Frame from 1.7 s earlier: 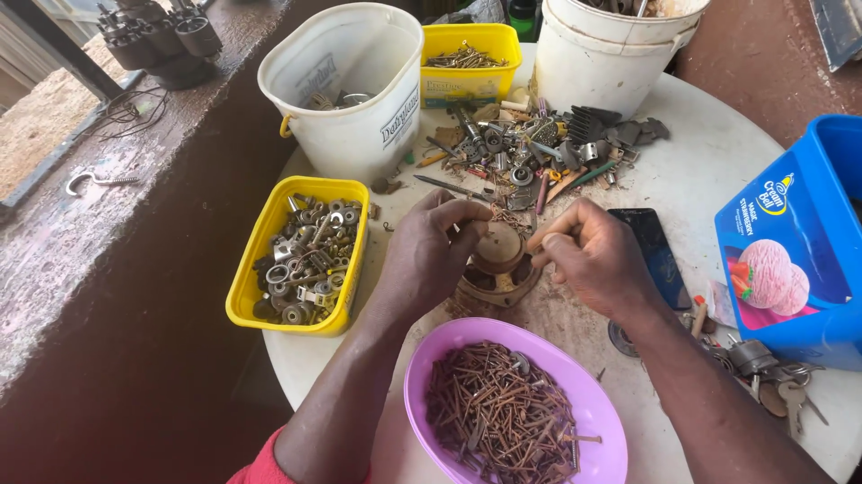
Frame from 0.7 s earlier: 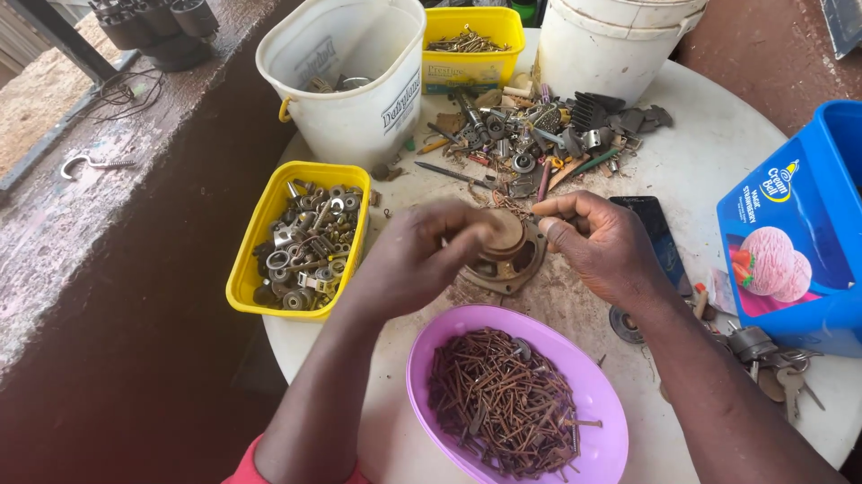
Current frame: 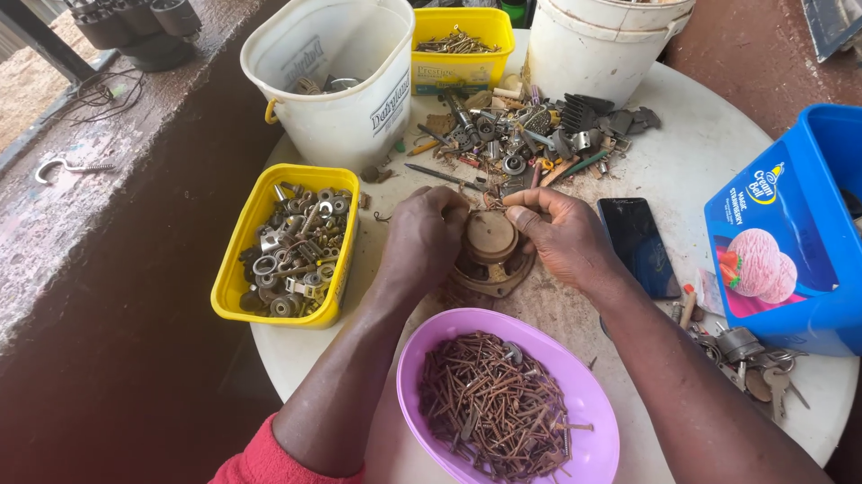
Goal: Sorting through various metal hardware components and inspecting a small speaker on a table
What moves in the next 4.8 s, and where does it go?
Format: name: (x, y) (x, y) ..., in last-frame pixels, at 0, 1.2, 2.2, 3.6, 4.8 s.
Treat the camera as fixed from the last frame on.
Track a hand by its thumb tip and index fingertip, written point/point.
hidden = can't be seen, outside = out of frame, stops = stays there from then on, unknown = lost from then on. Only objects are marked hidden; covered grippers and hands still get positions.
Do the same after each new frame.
left hand: (463, 212)/(466, 210) (459, 213)/(459, 211) (452, 220)/(457, 218) (448, 267)/(439, 225) (459, 262)/(452, 267)
right hand: (511, 214)/(507, 204) (543, 219)/(521, 211) (514, 257)/(508, 240) (471, 275)/(486, 215) (495, 257)/(475, 209)

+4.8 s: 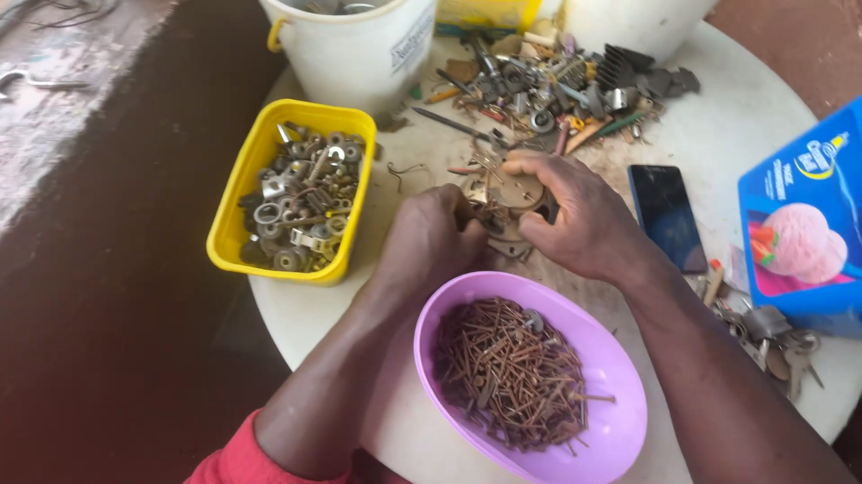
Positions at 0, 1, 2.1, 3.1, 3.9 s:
left hand: (481, 224)/(472, 228) (490, 169)/(490, 153) (468, 170)/(461, 177) (465, 219)/(463, 216) (529, 354)/(526, 341)
right hand: (523, 219)/(504, 165) (573, 177)/(568, 146) (541, 181)/(533, 151) (541, 192)/(528, 177) (530, 223)/(520, 192)

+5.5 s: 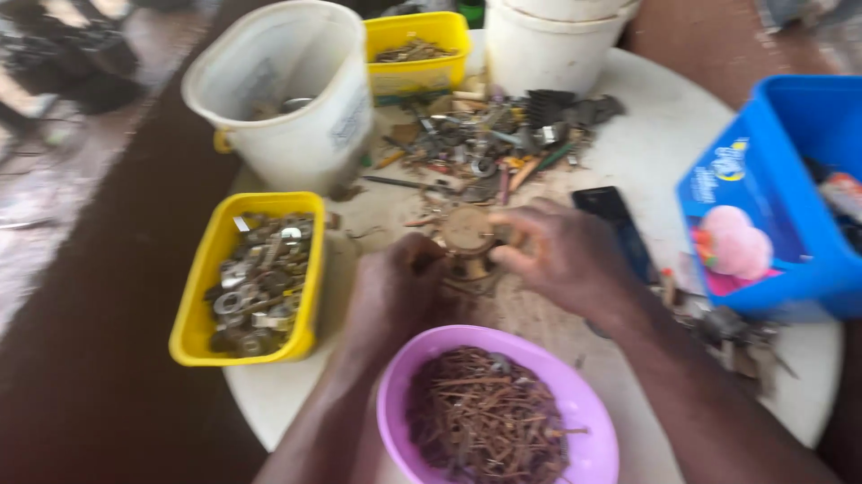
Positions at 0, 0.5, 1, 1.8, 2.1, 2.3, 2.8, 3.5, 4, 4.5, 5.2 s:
left hand: (447, 268)/(448, 255) (454, 262)/(456, 252) (460, 261)/(456, 251) (456, 255)/(459, 254) (476, 368)/(467, 377) (464, 399)/(487, 383) (413, 285)/(406, 281) (394, 264)/(400, 278) (420, 336)/(442, 328) (423, 270)/(415, 286) (435, 230)/(444, 221)
right hand: (497, 251)/(492, 223) (471, 263)/(474, 249) (467, 258)/(478, 250) (507, 348)/(511, 349) (518, 275)/(508, 273) (483, 299)/(512, 297) (495, 399)/(497, 388) (509, 326)/(507, 335) (512, 362)/(453, 321) (512, 240)/(500, 230) (463, 262)/(466, 208)

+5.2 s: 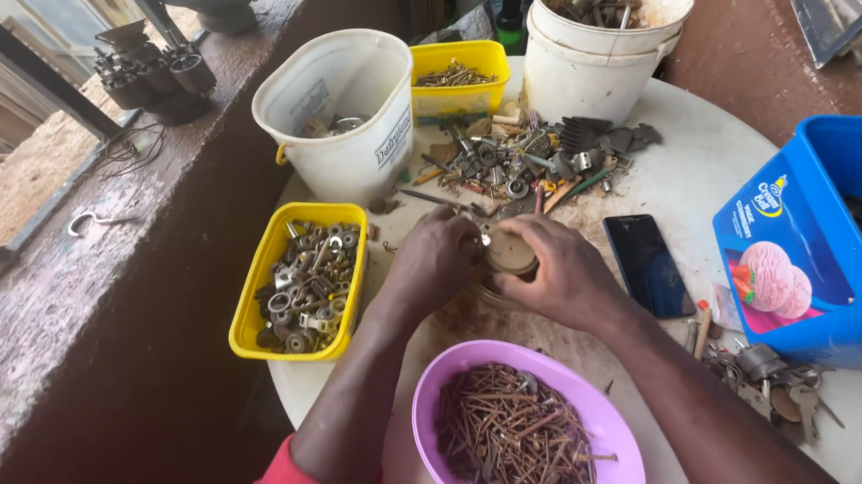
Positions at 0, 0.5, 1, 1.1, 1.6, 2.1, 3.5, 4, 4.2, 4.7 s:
small rusty speaker: (508, 258) (513, 267) (508, 272) stops
left hand: (469, 242)/(477, 234) (461, 250)/(471, 236) (449, 251)/(465, 238) (450, 253)/(467, 240) (440, 257)/(450, 231) (444, 258)/(454, 231) (447, 242)/(462, 232) (487, 268)/(495, 242) (459, 237)/(468, 225) (454, 243)/(455, 234)
right hand: (494, 273)/(499, 223) (511, 278)/(502, 244) (514, 244)/(521, 244) (524, 240)/(527, 243) (526, 372)/(514, 368) (542, 364)/(503, 332) (548, 249)/(540, 232) (531, 247)/(524, 229) (535, 235)/(521, 227) (500, 291)/(496, 231)

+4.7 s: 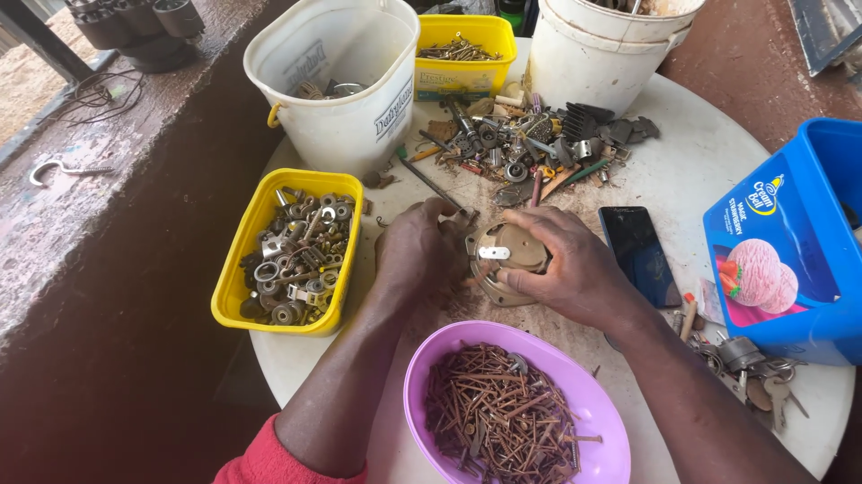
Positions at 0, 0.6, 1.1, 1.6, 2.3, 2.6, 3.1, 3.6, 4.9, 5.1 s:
small rusty speaker: (513, 258) (538, 230) (544, 223) (561, 216) (566, 215) (564, 219) (541, 242) (537, 245) (544, 222) (553, 207)
left hand: (455, 221)/(455, 213) (481, 231)/(492, 239) (469, 219)/(478, 219) (464, 230)/(463, 229) (462, 236)/(453, 233) (478, 225)/(478, 224) (510, 226)/(517, 222) (507, 230)/(516, 228) (531, 226)/(503, 257) (550, 228)/(541, 212)
right hand: (501, 272)/(501, 211) (540, 260)/(533, 189) (546, 255)/(547, 177) (563, 245)/(577, 163) (566, 243)/(581, 162) (564, 242)/(578, 162) (535, 263)/(539, 175) (535, 267)/(532, 176) (544, 255)/(572, 175) (564, 229)/(582, 176)

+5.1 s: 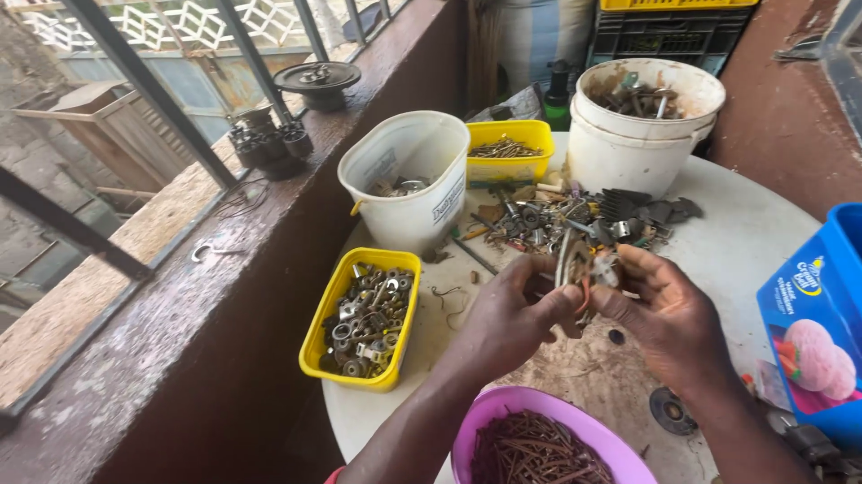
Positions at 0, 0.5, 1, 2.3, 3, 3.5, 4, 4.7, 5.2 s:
small rusty speaker: (585, 276) (590, 262) (530, 249) (604, 275) (508, 216) (100, 288) (78, 354) stops
left hand: (578, 293)/(573, 279) (570, 281)/(567, 286) (491, 238)/(501, 238) (585, 319)/(583, 295) (472, 254)/(475, 260) (47, 310)/(70, 309) (14, 354)/(15, 428) (181, 384)/(146, 372) (181, 387)/(163, 376)
right hand: (597, 296)/(614, 249) (610, 285)/(610, 254) (660, 258)/(653, 242) (651, 286)/(604, 268) (608, 310)/(587, 287) (589, 318)/(570, 300) (591, 321)/(574, 301) (639, 293)/(622, 280) unknown

